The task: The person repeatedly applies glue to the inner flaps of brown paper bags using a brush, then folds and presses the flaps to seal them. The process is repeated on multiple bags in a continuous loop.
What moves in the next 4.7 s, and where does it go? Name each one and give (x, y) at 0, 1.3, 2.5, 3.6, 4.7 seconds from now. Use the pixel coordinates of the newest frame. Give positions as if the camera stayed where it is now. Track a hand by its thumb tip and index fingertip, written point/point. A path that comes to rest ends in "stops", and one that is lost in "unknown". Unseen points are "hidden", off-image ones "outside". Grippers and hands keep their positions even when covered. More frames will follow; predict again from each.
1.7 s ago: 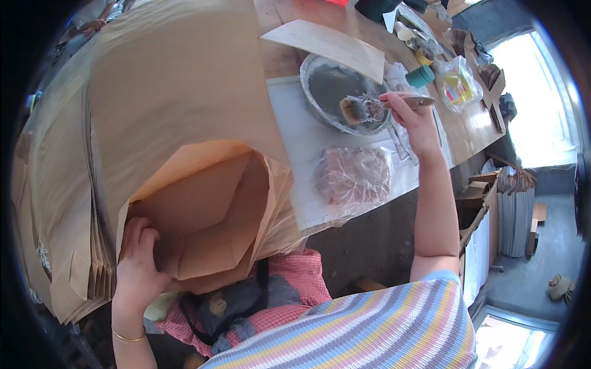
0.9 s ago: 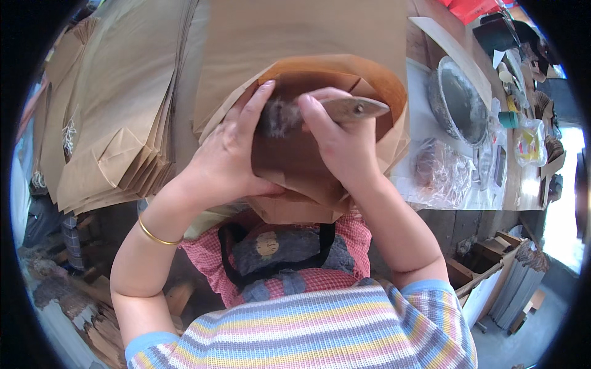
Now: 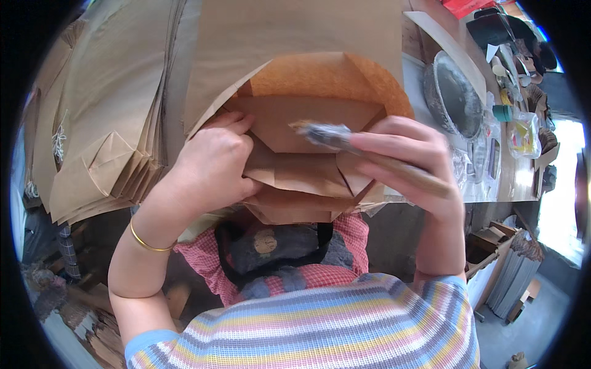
wooden-handled glue brush: (360, 149) (411, 146) (329, 121) (294, 223) (380, 77)
brown paper bag: (298, 65) (300, 57) (300, 63) (295, 64) (307, 50)
left hand: (245, 179)/(239, 148) (256, 113)/(259, 113) (263, 137)/(263, 94) (264, 116)/(269, 95) (258, 122)/(268, 101)
right hand: (365, 166)/(357, 144) (412, 134)/(396, 129) (356, 119)/(334, 109) (303, 229)/(289, 213) (369, 73)/(369, 75)

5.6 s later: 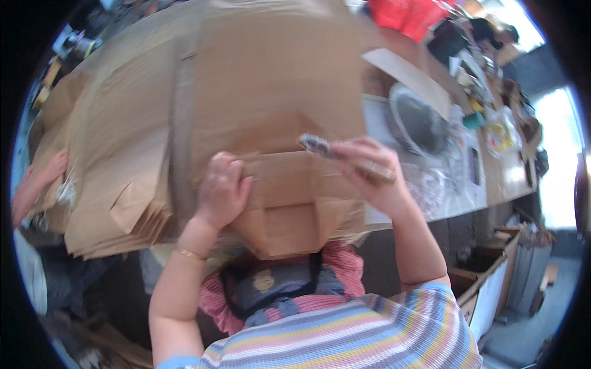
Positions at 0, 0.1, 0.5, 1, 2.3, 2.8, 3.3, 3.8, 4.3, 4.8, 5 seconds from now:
wooden-handled glue brush: (342, 155) (394, 164) (423, 175) stops
brown paper bag: (277, 115) (276, 114) (271, 108) (275, 116) (277, 117) (275, 110) (272, 96) (109, 109) (116, 156) (123, 138) (123, 138)
brown paper bag: hidden hidden hidden hidden hidden hidden hidden (267, 101) (267, 101) (280, 114) (278, 117)
left hand: (246, 178)/(242, 166) (240, 180)/(236, 167) (222, 157)/(220, 140) (224, 182)/(228, 165) (248, 184)/(232, 189) (273, 211)/(272, 172) (297, 199)/(300, 171) (101, 187)/(102, 161) (101, 242)/(103, 216) (238, 174)/(225, 162) (258, 165)/(237, 144)
right hand: (344, 167)/(337, 149) (396, 172)/(393, 151) (361, 180)/(356, 159) (341, 181)/(330, 169) (318, 183)/(329, 186) (290, 207)/(294, 171) (338, 182)/(349, 154) (316, 171)/(312, 162) (314, 176)/(311, 162) (337, 168)/(343, 150) (320, 160)/(330, 145)

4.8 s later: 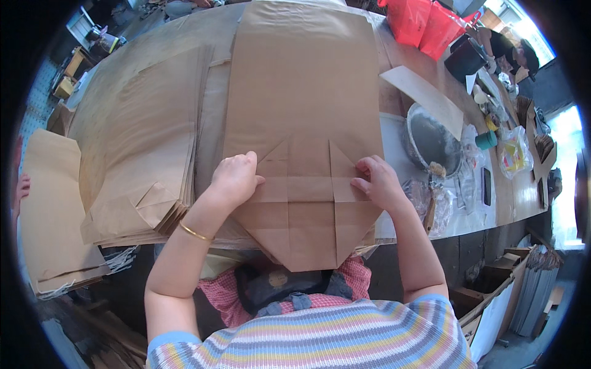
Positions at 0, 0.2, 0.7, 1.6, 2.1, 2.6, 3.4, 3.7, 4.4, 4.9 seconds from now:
wooden-handled glue brush: (433, 194) (433, 194) (433, 194) (433, 194) (433, 194) (433, 194) (433, 194) (433, 194) (433, 194) (455, 182)
brown paper bag: (303, 129) (301, 131) (298, 134) (303, 137) (305, 142) (295, 139) (297, 142) (299, 140) (304, 135) (315, 128)
left hand: (259, 181)/(248, 169) (279, 174)/(261, 153) (242, 188)/(242, 185) (282, 168)/(270, 148) (259, 177)/(272, 169) (286, 149)/(284, 142) (273, 225)/(274, 208) (243, 203)/(251, 176) (268, 189)/(263, 186) (252, 232)/(259, 198)
right hand: (353, 182)/(359, 166) (337, 174)/(347, 160) (356, 188)/(353, 182) (343, 174)/(343, 160) (273, 184)/(277, 183) (311, 168)/(305, 161) (323, 217)/(315, 200) (361, 198)/(351, 178) (349, 192)/(351, 185) (448, 189)/(450, 180)

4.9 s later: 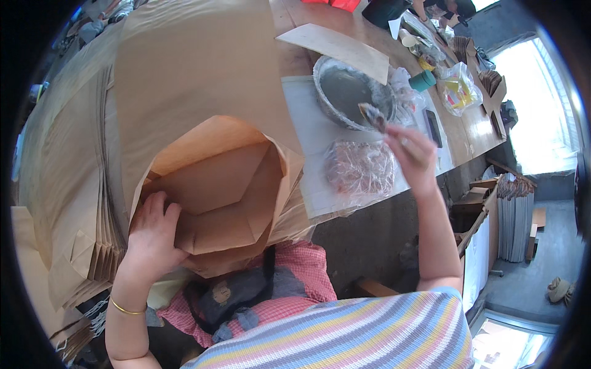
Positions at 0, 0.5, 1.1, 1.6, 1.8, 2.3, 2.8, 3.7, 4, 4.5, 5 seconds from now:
wooden-handled glue brush: (392, 134) (383, 120) (215, 188) (274, 154) (281, 184) (224, 184) (233, 187) (251, 126) (240, 128) (228, 158) (277, 251)
brown paper bag: (203, 120) (204, 116) (186, 127) (183, 139) (186, 135) (189, 135) (193, 132) (191, 124) (191, 129) stops
left hand: (179, 250)/(173, 212) (179, 249)/(163, 192) (197, 239)/(169, 163) (199, 240)/(181, 170) (196, 236)/(178, 177) (185, 233)/(176, 217) (183, 195)/(176, 193) (197, 188)/(197, 187) (164, 193)/(147, 169) (189, 203)/(177, 170) (193, 200)/(180, 168)
right hand: (385, 143)/(387, 133) (383, 122)/(379, 117) (200, 184)/(203, 189) (261, 153)/(264, 153) (270, 177)/(275, 183) (227, 193)/(217, 182) (218, 185)/(220, 191) (278, 123)/(255, 115) (270, 126)/(243, 122) (252, 155)/(231, 152) (284, 262)/(269, 251)

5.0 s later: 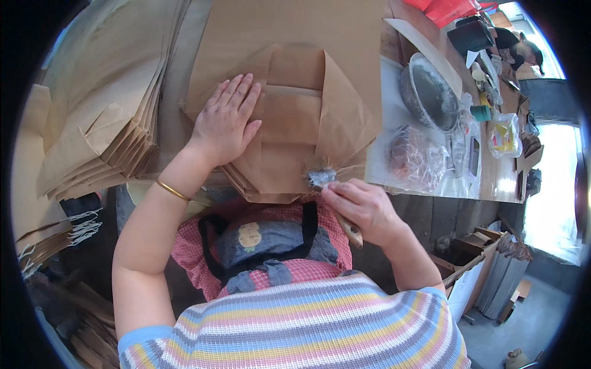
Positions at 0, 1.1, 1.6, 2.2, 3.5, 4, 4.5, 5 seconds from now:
wooden-handled glue brush: (332, 198) (341, 206) (375, 90) (313, 63) (431, 143) stops
left hand: (254, 121)/(257, 84) (245, 102)/(252, 84) (243, 108)/(256, 90) (246, 112)/(246, 95) (221, 88)/(222, 86) (225, 125)/(243, 104) (226, 156)/(244, 148) (239, 123)/(229, 122)
right hand: (334, 212)/(328, 195) (332, 227)/(328, 211) (367, 91)/(365, 86) (300, 56)/(302, 61) (349, 102)/(346, 100) (346, 139)/(331, 120) (341, 179)/(336, 158) (333, 131)/(339, 131)

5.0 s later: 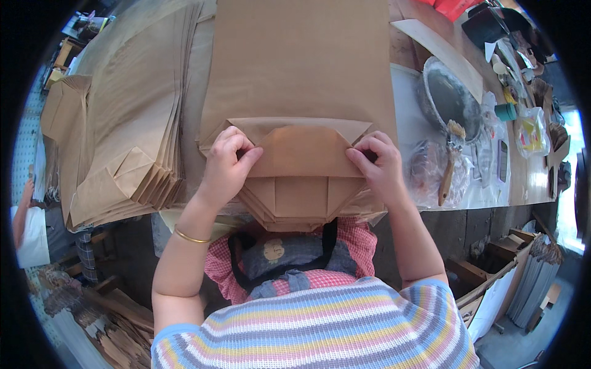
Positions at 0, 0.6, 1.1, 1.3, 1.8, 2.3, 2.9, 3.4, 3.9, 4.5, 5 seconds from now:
brown paper bag: (300, 78) (301, 73) (305, 71) (293, 70) (104, 93) (121, 128) (135, 101) stops
brown paper bag: hidden hidden hidden hidden (255, 67) (255, 67) (300, 83) (294, 79) (293, 78) (298, 80) (301, 82)
left hand: (257, 154)/(247, 155) (274, 147)/(253, 136) (284, 171)/(271, 122) (312, 156)/(313, 127) (97, 162)/(101, 132) (106, 206)/(111, 179) (254, 132)/(240, 116) (219, 130)/(219, 131) (283, 183)/(278, 129) (272, 117)/(253, 89) (246, 111)/(258, 104)
right hand: (349, 155)/(356, 155) (340, 148)/(354, 140) (320, 176)/(340, 129) (366, 156)/(375, 126) (342, 138)/(338, 128) (341, 148)/(336, 134) (350, 135)/(362, 118) (365, 135)/(362, 129) (293, 182)/(292, 130) (344, 134)/(348, 109) (260, 136)/(264, 132)

